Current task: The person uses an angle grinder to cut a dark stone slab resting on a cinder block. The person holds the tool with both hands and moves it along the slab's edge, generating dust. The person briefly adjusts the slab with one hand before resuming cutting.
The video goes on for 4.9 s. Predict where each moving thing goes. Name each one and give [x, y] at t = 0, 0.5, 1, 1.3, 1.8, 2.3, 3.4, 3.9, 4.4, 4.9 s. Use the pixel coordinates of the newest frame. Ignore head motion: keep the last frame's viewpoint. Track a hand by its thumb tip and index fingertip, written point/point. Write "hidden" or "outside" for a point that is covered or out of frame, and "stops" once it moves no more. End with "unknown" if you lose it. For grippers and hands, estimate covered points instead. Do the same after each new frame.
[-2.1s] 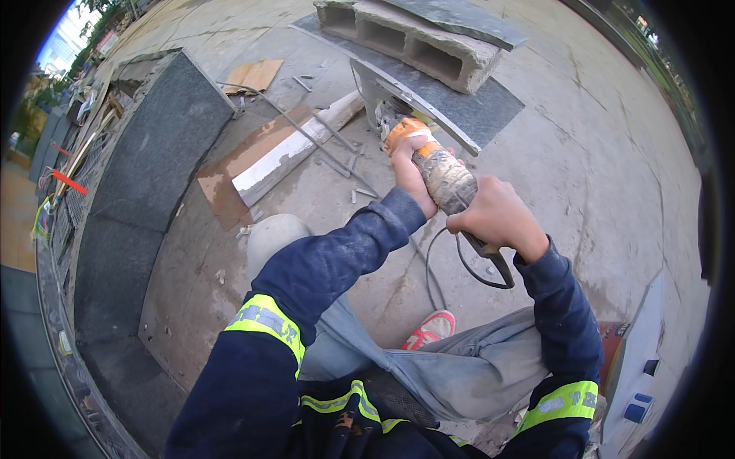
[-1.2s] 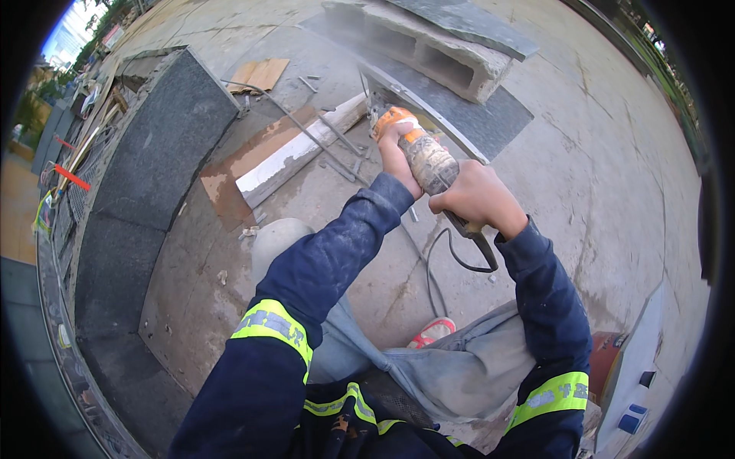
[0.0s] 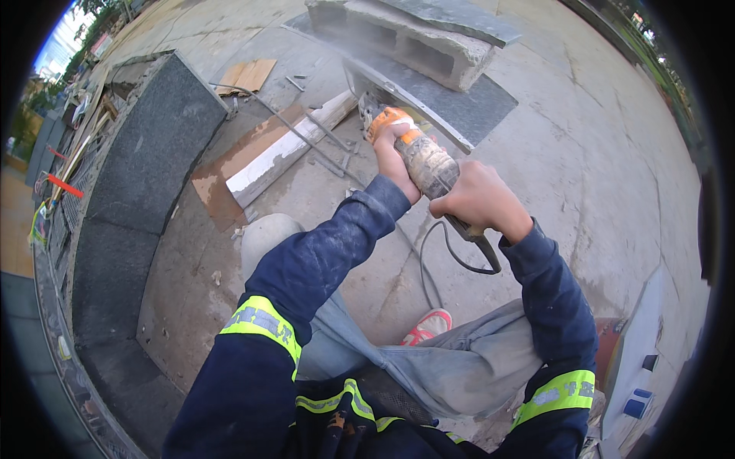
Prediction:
orange and gray angle grinder: [419, 154] [429, 163] [419, 147] [414, 145] [409, 141] [418, 148] [427, 159] [412, 141] [413, 143] [426, 154]
left hand: [402, 124]/[417, 130] [412, 132]/[426, 138] [401, 119]/[417, 125] [397, 116]/[412, 121] [392, 112]/[406, 116] [400, 119]/[415, 124] [410, 130]/[425, 135] [396, 113]/[412, 119] [396, 115]/[411, 121] [408, 125]/[422, 130]
right hand: [438, 208]/[460, 199] [446, 219]/[468, 207] [436, 201]/[459, 192] [430, 195]/[453, 184] [423, 189]/[446, 178] [435, 199]/[457, 186] [446, 214]/[465, 199] [428, 190]/[452, 181] [430, 192]/[453, 182] [443, 207]/[464, 194]

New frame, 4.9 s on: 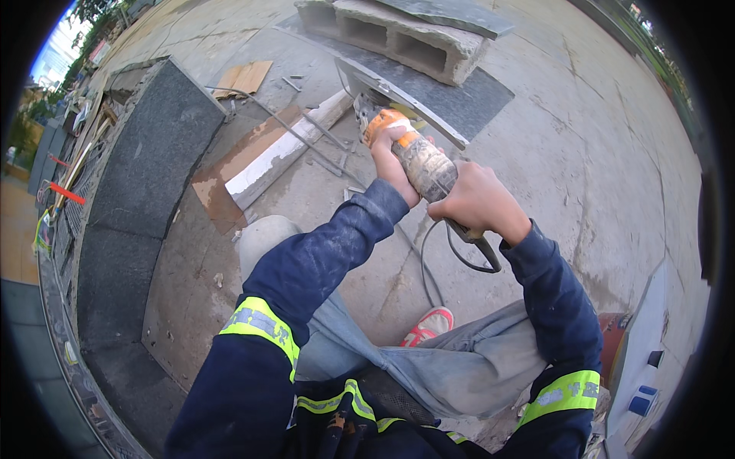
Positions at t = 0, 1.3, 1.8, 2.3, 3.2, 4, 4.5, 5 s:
orange and gray angle grinder: [418, 156] [433, 171] [431, 171] [415, 154] [405, 144] [424, 163] [432, 169] [430, 167]
left hand: [398, 127]/[415, 132] [414, 141]/[430, 146] [413, 141]/[429, 146] [399, 127]/[414, 132] [387, 117]/[404, 122] [407, 133]/[423, 137] [414, 138]/[432, 144] [411, 136]/[429, 142]
right hand: [436, 210]/[459, 196] [451, 230]/[473, 211] [449, 230]/[472, 210] [434, 211]/[458, 193] [422, 196]/[446, 182] [443, 219]/[466, 203] [451, 229]/[473, 212] [450, 227]/[473, 209]

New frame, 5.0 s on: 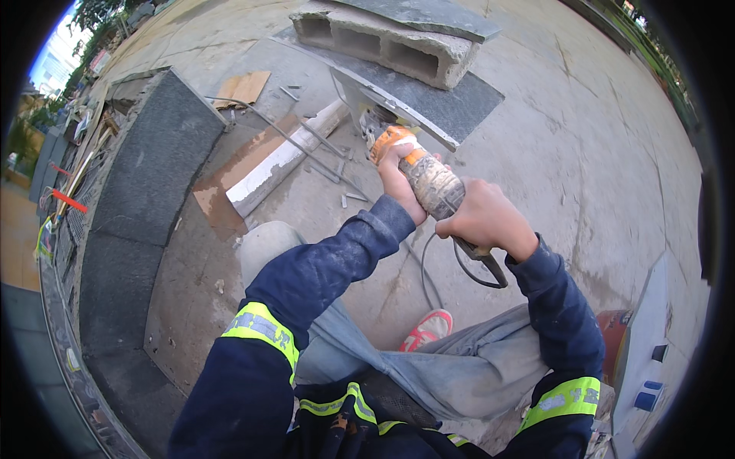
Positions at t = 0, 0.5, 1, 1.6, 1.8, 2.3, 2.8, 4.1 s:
orange and gray angle grinder: [424, 173] [417, 164] [401, 147] [405, 151] [407, 153] [418, 163] [427, 171] [429, 171]
left hand: [405, 143]/[422, 149] [397, 135]/[413, 140] [383, 123]/[400, 127] [386, 125]/[404, 131] [388, 128]/[407, 134] [399, 134]/[415, 140] [407, 141]/[425, 148] [408, 141]/[423, 147]
right hand: [445, 229]/[466, 212] [436, 216]/[457, 199] [419, 196]/[442, 183] [423, 201]/[446, 188] [425, 205]/[449, 192] [437, 219]/[460, 202] [447, 227]/[468, 210] [448, 227]/[468, 207]

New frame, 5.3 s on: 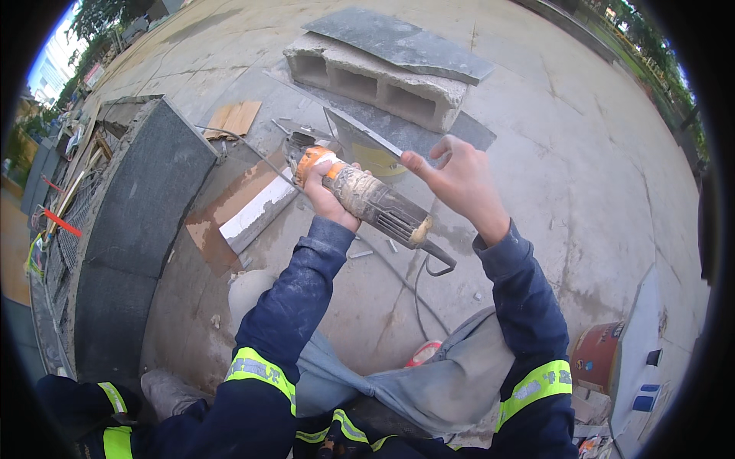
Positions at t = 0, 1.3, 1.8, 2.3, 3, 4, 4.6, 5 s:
orange and gray angle grinder: [356, 189] [327, 177] [342, 187] [345, 182] [343, 185] [387, 206] [402, 213] [408, 214]
hollow cinder block: [379, 85] [361, 87] [368, 88] [368, 90] hidden [379, 99] stops
broken gray stone slab piece: [402, 42] [400, 52] [405, 49] [404, 52] hidden [416, 63] stops
left hand: [326, 161]/[342, 161] [290, 154]/[309, 153] [305, 159]/[325, 157] [306, 155]/[327, 153] [308, 158]/[329, 157] [371, 184]/[383, 177] [387, 187]/[397, 184] [392, 188]/[404, 187]
right hand: [412, 174]/[441, 158] [440, 121]/[429, 77] [438, 113]/[428, 74] [434, 120]/[426, 78] unknown

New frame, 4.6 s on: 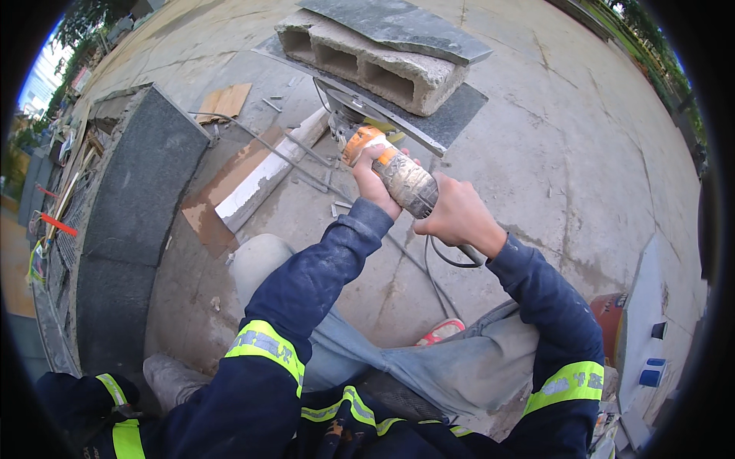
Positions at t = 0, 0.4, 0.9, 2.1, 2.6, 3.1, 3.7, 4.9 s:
orange and gray angle grinder: [395, 171] [401, 173] [412, 178] [400, 163] [412, 174] [424, 187] [434, 194] [404, 168]
left hand: [377, 146]/[389, 145] [383, 146]/[396, 147] [393, 150]/[404, 151] [380, 138]/[391, 139] [392, 148]/[405, 150] [407, 160]/[417, 162] [416, 166]/[426, 167] [385, 141]/[398, 144]
right hand: [423, 224]/[440, 197] [430, 224]/[446, 198] [438, 229]/[456, 203] [425, 213]/[445, 191] [437, 227]/[456, 202] [451, 242]/[469, 216] [461, 250]/[478, 223] [428, 219]/[447, 195]

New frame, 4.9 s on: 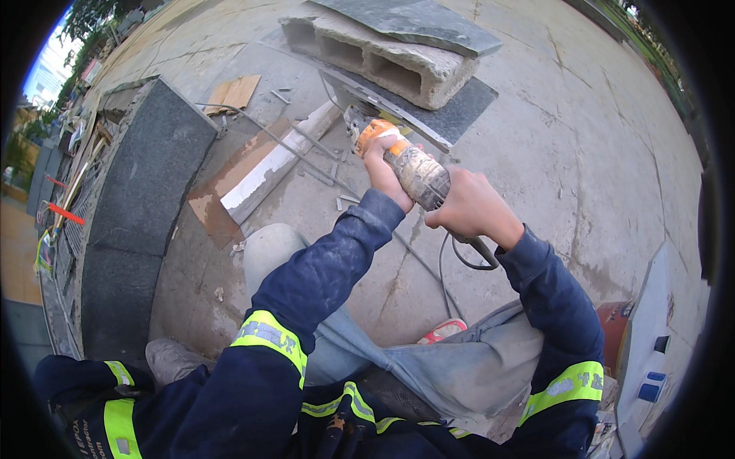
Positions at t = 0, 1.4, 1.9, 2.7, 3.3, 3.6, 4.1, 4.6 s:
orange and gray angle grinder: [409, 164] [429, 188] [434, 192] [434, 184] [421, 179] [410, 174] [406, 172] [409, 178]
left hand: [390, 136]/[404, 140] [410, 159]/[426, 164] [414, 163]/[430, 167] [416, 161]/[432, 162] [401, 152]/[417, 151] [392, 146]/[406, 148] [388, 144]/[403, 146] [394, 149]/[409, 153]
right hand: [432, 218]/[453, 194] [454, 245]/[474, 218] [460, 249]/[478, 223] [461, 244]/[470, 215] [446, 235]/[465, 210] [433, 229]/[455, 204] [428, 224]/[451, 202] [435, 234]/[454, 207]

